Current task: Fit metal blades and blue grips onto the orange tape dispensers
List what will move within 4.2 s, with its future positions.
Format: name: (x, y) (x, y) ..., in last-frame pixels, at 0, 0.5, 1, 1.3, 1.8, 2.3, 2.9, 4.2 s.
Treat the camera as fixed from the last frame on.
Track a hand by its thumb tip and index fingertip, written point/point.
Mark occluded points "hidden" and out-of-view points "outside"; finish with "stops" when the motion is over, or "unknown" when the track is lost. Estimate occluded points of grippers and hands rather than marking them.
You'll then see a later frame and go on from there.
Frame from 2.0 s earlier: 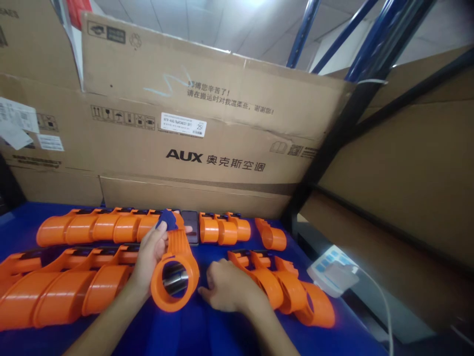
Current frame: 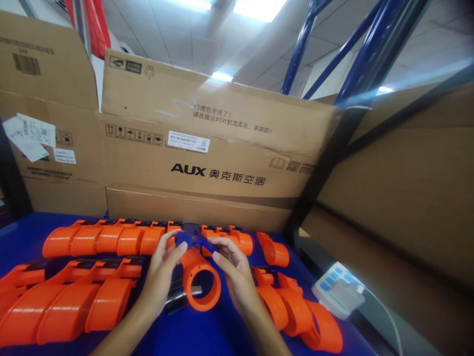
orange tape dispenser: (199, 275) (202, 271) (181, 245) (178, 247) (178, 249) (205, 266) (192, 255) (261, 247)
blue plastic grip: (205, 243) (203, 247) (197, 257) (198, 258) (198, 258) (210, 247) (183, 240) hidden
left hand: (185, 241)/(180, 230) (186, 243)/(180, 228) (186, 242)/(179, 224) (188, 246)/(176, 226) (188, 247)/(175, 229) (185, 248)/(183, 227) (172, 232)/(174, 235) (189, 243)/(193, 241)
right hand: (214, 249)/(213, 239) (211, 253)/(209, 242) (199, 270)/(204, 236) (200, 269)/(204, 238) (199, 269)/(205, 238) (213, 256)/(209, 239) (202, 279)/(208, 244) (257, 235)/(263, 232)

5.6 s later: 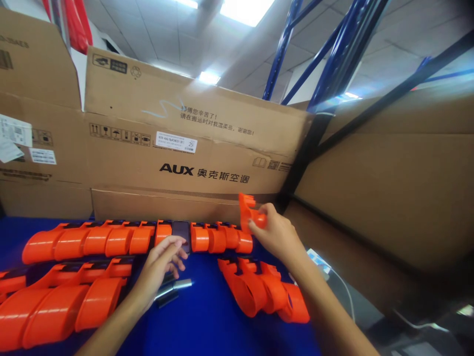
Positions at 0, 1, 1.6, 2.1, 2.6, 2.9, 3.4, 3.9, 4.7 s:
orange tape dispenser: (252, 215) (161, 265) (168, 271) (167, 270) (165, 272) (169, 273) (170, 278) (154, 264) (159, 268)
metal blade: hidden hidden (193, 226) (195, 230) (195, 231) (192, 231) (182, 230) (162, 220) (168, 223)
left hand: (180, 240)/(185, 238) (162, 228)/(170, 240) (171, 232)/(173, 242) (170, 232)/(180, 251) (171, 232)/(179, 252) (174, 233)/(179, 252) (177, 234)/(178, 241) (154, 225)/(163, 243) unknown
right hand: (251, 223)/(257, 214) (193, 280)/(191, 283) (200, 225)/(198, 227) (200, 230)/(197, 231) (201, 231)/(197, 233) (198, 233)/(193, 235) (195, 239)/(184, 244) (176, 291)/(166, 295) (190, 277)/(186, 279)

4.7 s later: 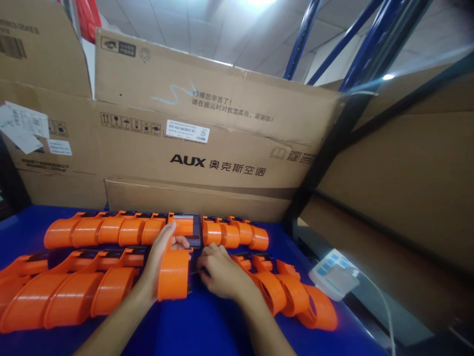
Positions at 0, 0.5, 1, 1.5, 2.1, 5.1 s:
orange tape dispenser: (171, 261) (174, 264) (175, 263) (185, 276) (186, 281) (206, 314)
black blade cover: hidden (195, 286) (197, 241) (206, 227) (198, 232) (220, 260)
right hand: (202, 271)/(198, 273) (186, 296)/(183, 281) (203, 247)/(202, 246) (213, 233)/(210, 222) (206, 238)/(201, 228) (201, 258)/(199, 260)

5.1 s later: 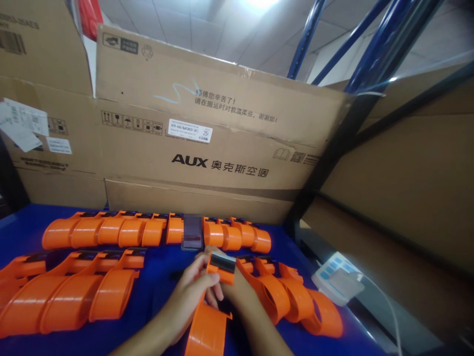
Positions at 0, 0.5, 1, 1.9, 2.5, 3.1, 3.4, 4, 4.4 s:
orange tape dispenser: (208, 320) (205, 314) (202, 311) (189, 280) (190, 280) (190, 280) (192, 285) (190, 292) (202, 293)
black blade cover: (222, 263) (219, 257) (216, 254) (190, 232) (189, 231) (190, 232) (193, 234) (198, 236) hidden
blue plastic side cap: hidden hidden hidden (218, 234) (208, 234) (206, 241) (208, 244) (212, 238) (208, 248)
left hand: (219, 268)/(221, 267) (215, 264)/(219, 263) (214, 260)/(216, 253) (195, 237)/(189, 232) (193, 237)/(189, 233) (194, 239)/(188, 231) (197, 241)/(191, 233) (201, 245)/(197, 234) (214, 259)/(211, 240)

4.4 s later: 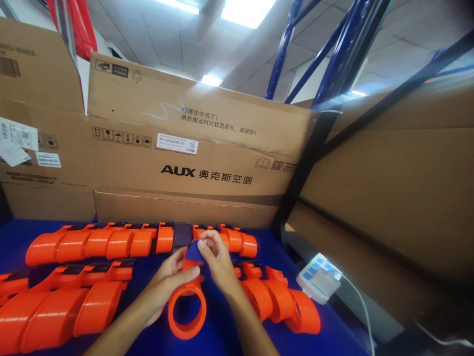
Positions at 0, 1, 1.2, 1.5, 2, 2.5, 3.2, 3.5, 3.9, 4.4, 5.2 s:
orange tape dispenser: (187, 298) (164, 271) (164, 272) (161, 273) (172, 278) (183, 283) (191, 270) (190, 268) (171, 244) (163, 249) (202, 269)
blue plastic side cap: (194, 253) (143, 229) (143, 228) (131, 231) (155, 235) (173, 239) (175, 243) (175, 247) hidden hidden hidden
blue plastic grip: hidden hidden hidden hidden (197, 249) (201, 251) (198, 246) (198, 246) (189, 254) (186, 258) (194, 246)
left hand: (199, 263)/(198, 246) (144, 228)/(161, 229) (144, 229)/(161, 231) (134, 229)/(158, 231) unknown

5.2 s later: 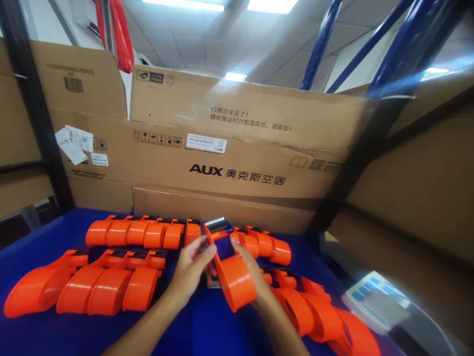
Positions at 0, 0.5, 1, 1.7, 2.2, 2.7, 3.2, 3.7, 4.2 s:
orange tape dispenser: (233, 271) (207, 239) (241, 227) (305, 244) (300, 255) (302, 256) (302, 257) (304, 257) hidden
orange tape dispenser: (350, 331) (350, 331) (350, 331) (350, 331) (350, 331) (350, 331) (350, 331) (347, 334) (307, 269)
left hand: (214, 244)/(215, 235) (187, 227)/(188, 230) (204, 237)/(207, 242) (231, 272)/(221, 282) (232, 274)/(223, 283) (234, 293)/(227, 296) (235, 352)/(239, 339) (239, 339)/(241, 335) (225, 264)/(227, 257)
right hand: (233, 235)/(217, 258) (220, 254)/(225, 230) (260, 228)/(261, 218) (310, 238)/(318, 232) (299, 252)/(310, 247) (296, 251)/(305, 246) (308, 252)/(302, 237) (353, 338)/(320, 316) (314, 299)/(291, 256)

